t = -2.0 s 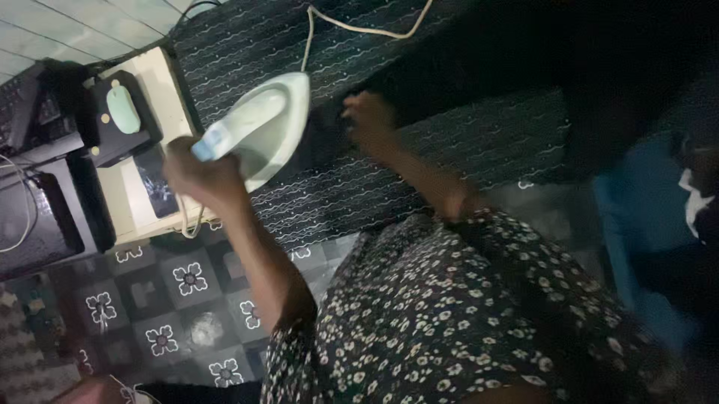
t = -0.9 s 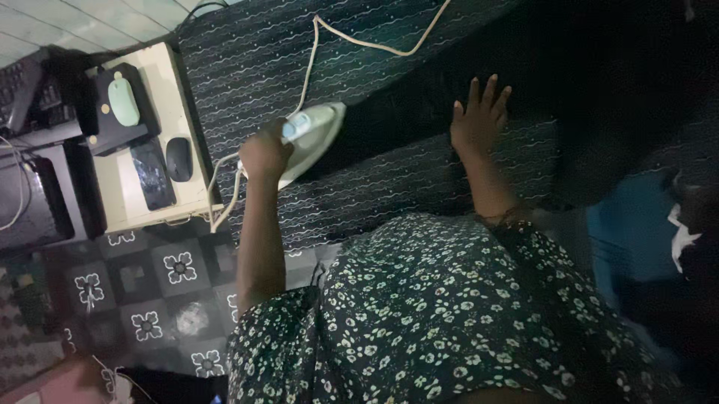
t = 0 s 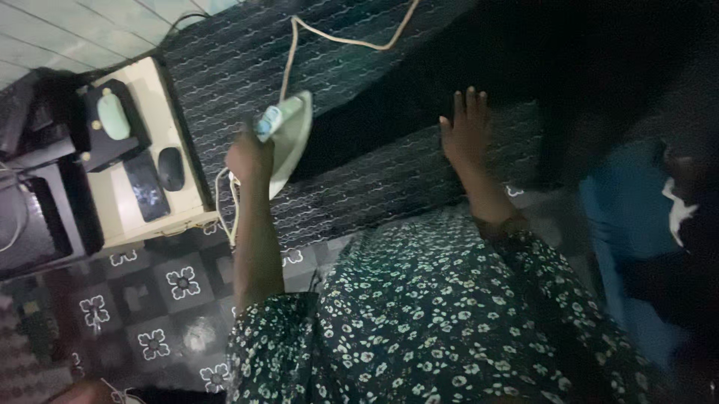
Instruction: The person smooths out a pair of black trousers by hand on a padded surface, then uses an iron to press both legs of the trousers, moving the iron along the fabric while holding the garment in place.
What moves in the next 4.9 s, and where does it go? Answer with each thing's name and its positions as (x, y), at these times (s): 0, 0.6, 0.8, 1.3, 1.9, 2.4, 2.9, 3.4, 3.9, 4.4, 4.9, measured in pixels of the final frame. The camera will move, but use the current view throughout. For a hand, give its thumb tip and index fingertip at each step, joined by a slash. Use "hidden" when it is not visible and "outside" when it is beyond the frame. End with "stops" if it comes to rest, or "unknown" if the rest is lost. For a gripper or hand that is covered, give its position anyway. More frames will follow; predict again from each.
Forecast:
white and pale green corded iron: (281, 141) (365, 112) (370, 117) (368, 121) (384, 116) (391, 108) (413, 100) (424, 92) (427, 91) (431, 96) (449, 99)
left hand: (273, 140)/(261, 122) (360, 110)/(355, 80) (358, 116)/(358, 90) (356, 125)/(355, 98) (375, 113)/(372, 89) (382, 106)/(379, 83) (401, 97)/(399, 74) (417, 90)/(417, 68) (417, 87)/(418, 60) (415, 95)/(419, 68) (436, 99)/(443, 69)
right hand: (443, 117)/(462, 89) (455, 110)/(457, 96) (466, 86)/(472, 65) (494, 66)/(514, 30) (490, 66)/(513, 28) (488, 68)/(509, 32) (487, 70)/(508, 33) (489, 70)/(509, 33) (480, 118)/(493, 100) (491, 67)/(494, 64) (556, 54)/(593, 11)

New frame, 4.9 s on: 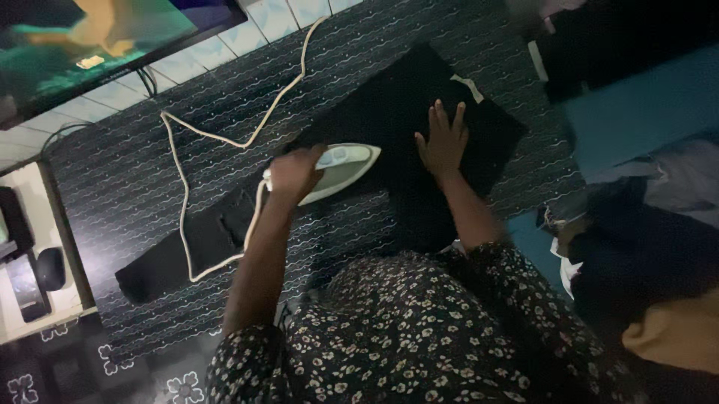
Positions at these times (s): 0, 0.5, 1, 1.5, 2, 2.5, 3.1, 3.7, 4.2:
white and pale green corded iron: (333, 169) (362, 125) (380, 112) (394, 115) (349, 166) (319, 176) (328, 144) (257, 205) (275, 199)
left hand: (321, 170)/(322, 145) (357, 126)/(351, 108) (372, 109)/(370, 90) (384, 113)/(388, 88) (338, 169)/(343, 150) (308, 178)/(300, 161) (312, 140)/(310, 124) (239, 210)/(234, 198) (259, 205)/(249, 187)
right hand: (414, 130)/(434, 97) (418, 135)/(437, 102) (417, 137)/(435, 101) (413, 133)/(445, 99) (423, 127)/(437, 93) (382, 149)/(392, 117) (364, 158)/(374, 127) (364, 154)/(370, 122) (370, 154)/(376, 124)

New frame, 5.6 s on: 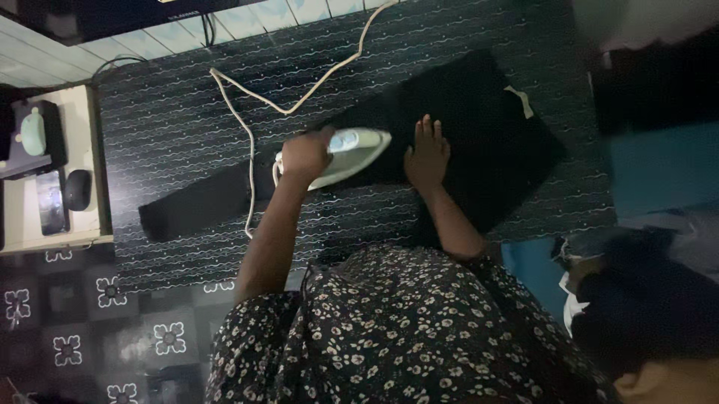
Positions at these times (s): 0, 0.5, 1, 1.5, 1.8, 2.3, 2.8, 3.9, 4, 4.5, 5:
white and pale green corded iron: (340, 154) (325, 153) (294, 162) (293, 174) (286, 178) (284, 165) (302, 173) (317, 162) (314, 157) (281, 186) (261, 188)
left hand: (327, 148)/(325, 131) (309, 150)/(311, 134) (278, 162)/(275, 147) (278, 173)/(272, 159) (269, 173)/(267, 167) (262, 154)/(259, 154) (281, 165)/(283, 154) (297, 159)/(298, 147) (292, 150)/(294, 141) (253, 182)/(258, 182) (237, 190)/(238, 186)
right hand: (407, 148)/(419, 117) (407, 145)/(419, 115) (406, 146)/(420, 117) (409, 145)/(421, 115) (409, 146)/(421, 116) (411, 147)/(423, 119) (409, 143)/(420, 115) (362, 164)/(368, 131) stops

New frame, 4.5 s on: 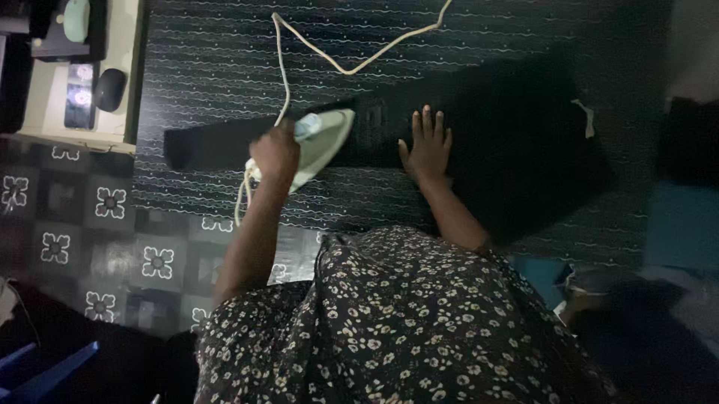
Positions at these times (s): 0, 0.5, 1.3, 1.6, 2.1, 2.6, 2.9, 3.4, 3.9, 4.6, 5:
white and pale green corded iron: (313, 144) (292, 140) (241, 151) (255, 151) (260, 144) (258, 158) (244, 146) (203, 116) (120, 62) (156, 32) (156, 32)
black ripped trousers: (447, 118) (447, 118) (447, 118) (447, 118) (447, 118) (447, 118) (447, 118) (447, 118) (447, 118) (447, 118) (466, 108)
left hand: (287, 132)/(291, 133) (269, 136)/(271, 132) (213, 137)/(215, 139) (236, 145)/(236, 129) (241, 136)/(240, 131) (247, 141)/(253, 136) (228, 130)/(230, 124) (175, 117)/(177, 98) (134, 72)/(105, 51) (263, 131)/(247, 116) (307, 113)/(262, 94)
right hand: (399, 139)/(416, 109) (399, 143)/(416, 111) (411, 140)/(427, 110) (392, 137)/(408, 106) (366, 150)/(387, 120) (369, 153)/(389, 124) (369, 154)/(390, 126) (366, 154)/(386, 124) (362, 157)/(383, 124) (418, 134)/(436, 106) (449, 123)/(488, 103)

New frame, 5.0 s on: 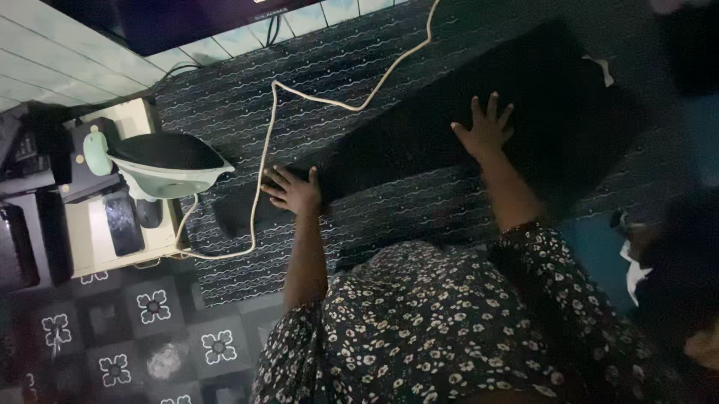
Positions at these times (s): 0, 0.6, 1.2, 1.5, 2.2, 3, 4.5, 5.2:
black ripped trousers: (455, 112) (455, 67) (438, 74) (428, 70) (436, 87) (434, 84) (431, 79) (443, 87)
left hand: (315, 163)/(272, 162) (326, 152)/(283, 140) (333, 163)/(308, 145) (356, 175)/(334, 149) (419, 185)/(411, 169) (449, 190)/(451, 175) (292, 190)/(280, 185) (343, 202)/(317, 183)
right hand: (446, 124)/(476, 93) (446, 83)/(472, 45) (494, 134)/(510, 110) (492, 175)/(523, 163) (509, 150)/(524, 143) (504, 130)/(485, 129) (426, 170)/(424, 171) (500, 134)/(528, 111)

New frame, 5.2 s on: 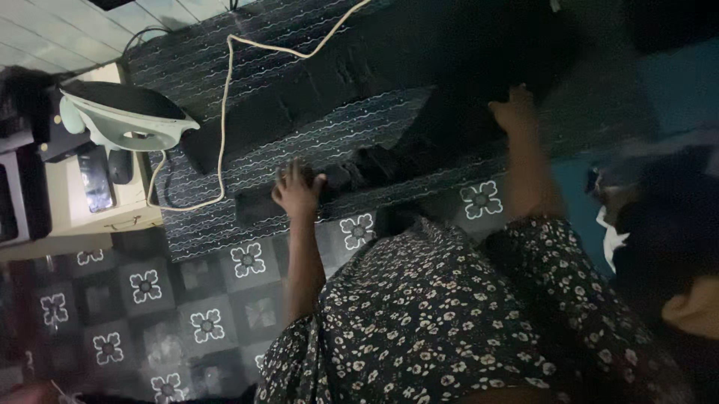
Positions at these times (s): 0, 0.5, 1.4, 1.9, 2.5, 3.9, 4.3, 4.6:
white and pale green corded iron: (128, 117) (128, 117) (128, 117) (128, 117) (128, 117) (460, 162) (502, 142) (515, 155)
black ripped trousers: (427, 47) (410, 54) (408, 55) (421, 66) (414, 56) stops
left hand: (324, 177)/(295, 158) (248, 222)/(224, 236) (258, 212)/(216, 223) (253, 206)/(213, 215) (122, 151)/(67, 155) (396, 146)/(392, 121) (458, 133)/(451, 99) (469, 136)/(471, 102)
right hand: (486, 100)/(516, 73) (418, 151)/(410, 135) (390, 147)/(396, 112) (388, 147)/(402, 112) (383, 131)/(412, 99) (495, 118)/(511, 92) (502, 125)/(523, 93) (506, 131)/(526, 95)

